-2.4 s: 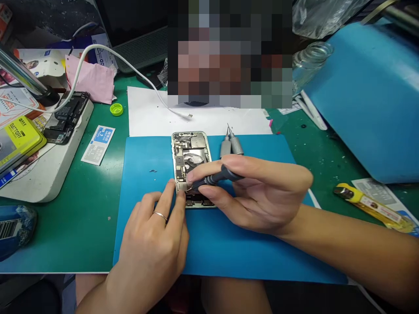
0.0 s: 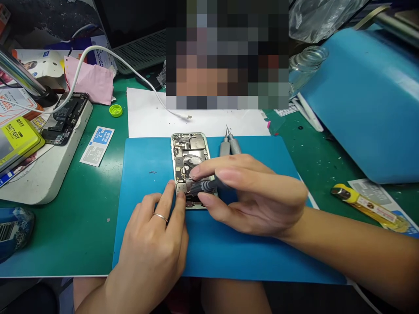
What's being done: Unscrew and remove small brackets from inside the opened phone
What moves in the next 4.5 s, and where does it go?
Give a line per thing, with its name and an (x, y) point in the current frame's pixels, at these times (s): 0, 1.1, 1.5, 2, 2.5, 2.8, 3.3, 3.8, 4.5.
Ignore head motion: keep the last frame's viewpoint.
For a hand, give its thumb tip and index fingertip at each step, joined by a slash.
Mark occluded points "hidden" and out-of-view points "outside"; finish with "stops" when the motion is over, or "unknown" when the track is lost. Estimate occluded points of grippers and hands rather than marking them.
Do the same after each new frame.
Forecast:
dark gray precision screwdriver: (206, 186) (204, 193) (203, 187) (203, 189) (205, 185) (206, 187) (205, 183) (205, 179) (217, 173)
left hand: (176, 215)/(183, 192) (177, 217)/(180, 206) (180, 217)/(183, 197) (180, 216)/(183, 195) (181, 218)/(183, 193) (180, 216)/(183, 190) (178, 216)/(180, 202) (181, 217)/(183, 193) (179, 214)/(184, 192)
right hand: (198, 189)/(199, 181) (194, 196)/(197, 197) (197, 190)/(195, 190) (198, 192)/(195, 191) (201, 189)/(194, 192) (198, 189)/(194, 191) (195, 190)/(195, 185) (198, 187)/(202, 152) (208, 176)/(219, 131)

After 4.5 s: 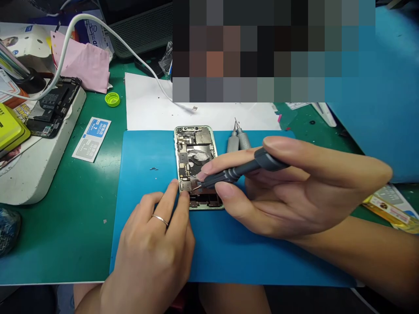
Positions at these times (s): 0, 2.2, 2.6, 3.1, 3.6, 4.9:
dark gray precision screwdriver: (237, 172) (249, 178) (242, 166) (236, 163) (236, 161) (255, 159)
left hand: (183, 214)/(188, 190) (144, 210)/(150, 185) (190, 225)/(200, 196) (190, 222)/(201, 191) (191, 220)/(202, 190) (193, 225)/(192, 188)

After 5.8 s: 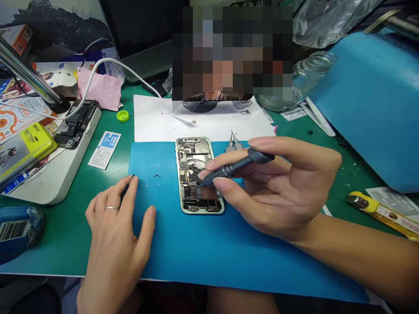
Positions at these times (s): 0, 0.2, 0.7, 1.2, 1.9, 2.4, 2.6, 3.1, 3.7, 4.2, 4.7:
dark gray precision screwdriver: (232, 168) (233, 168) (231, 168) (287, 152) (255, 143) (260, 145) (257, 148) (251, 151) (268, 137) (223, 192) (200, 232)
left hand: (148, 206)/(139, 177) (151, 207)/(139, 176) (148, 207)/(138, 175) (206, 250)/(201, 215) (196, 230)/(194, 204) (206, 234)/(195, 206) (206, 233)/(195, 206) (204, 234)/(195, 206) (201, 231)/(197, 206) (199, 231)/(192, 201) (189, 227)/(191, 242)

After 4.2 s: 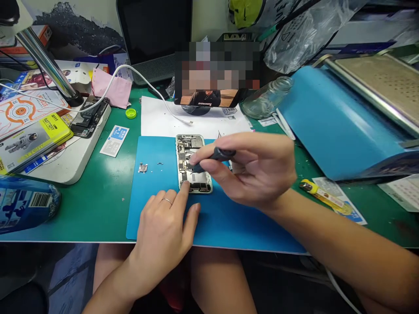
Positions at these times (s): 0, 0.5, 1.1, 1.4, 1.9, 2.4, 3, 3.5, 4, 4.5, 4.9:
dark gray precision screwdriver: (215, 156) (200, 183) (199, 165) (198, 167) (197, 168) (197, 166) (193, 170) (194, 171) (194, 167) stops
left hand: (195, 202)/(190, 182) (188, 198)/(188, 211) (195, 202)/(190, 187) (195, 201)/(191, 188) (197, 202)/(191, 189) (196, 201)/(189, 190) (195, 202)/(189, 204) (196, 201)/(190, 197) (197, 201)/(190, 195) (196, 199)/(189, 201) (196, 200)/(189, 198)
right hand: (202, 165)/(212, 142) (196, 205)/(208, 165) (192, 175)/(205, 153) (192, 175)/(199, 151) (192, 176)/(197, 151) (189, 175)/(193, 154) (189, 177)/(190, 154) (190, 178)/(191, 153) (190, 175)/(193, 153) (192, 175)/(193, 159) (188, 176)/(191, 161)

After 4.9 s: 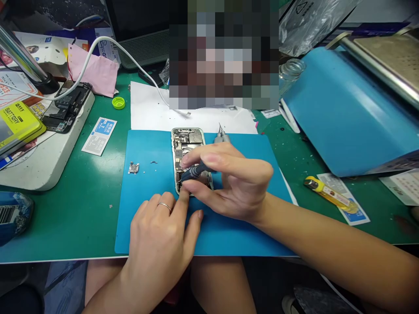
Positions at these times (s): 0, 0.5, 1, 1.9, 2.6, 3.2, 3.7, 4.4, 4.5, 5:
dark gray precision screwdriver: (195, 171) (194, 168) (191, 172) (201, 162) (208, 179) (217, 172) (218, 167) (206, 166) (206, 166) (210, 163)
left hand: (194, 206)/(186, 202) (194, 207)/(186, 201) (195, 207)/(186, 202) (197, 208)/(188, 190) (177, 199)/(180, 190) (146, 189)/(148, 187) (148, 193)/(145, 175) (197, 216)/(185, 191) stops
right hand: (185, 180)/(191, 166) (187, 176)/(189, 165) (185, 182)/(197, 158) (190, 172)/(211, 136) (193, 190)/(229, 154) (195, 182)/(228, 149) (200, 174)/(204, 150) (191, 172)/(200, 152) (191, 173)/(202, 152) (195, 169)/(209, 145)

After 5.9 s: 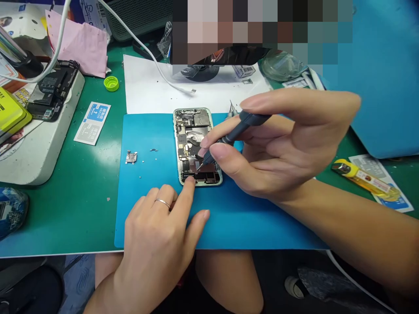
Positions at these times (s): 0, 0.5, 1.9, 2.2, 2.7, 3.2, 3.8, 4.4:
dark gray precision screwdriver: (229, 138) (227, 131) (214, 140) (193, 173) (179, 178) (212, 161) (214, 157) (222, 151)
left hand: (201, 206)/(192, 177) (201, 205)/(190, 177) (203, 206)/(188, 176) (202, 209)/(192, 186) (201, 210)/(192, 200) (169, 185)/(168, 167) (169, 180)/(170, 171) (170, 181)/(172, 176)

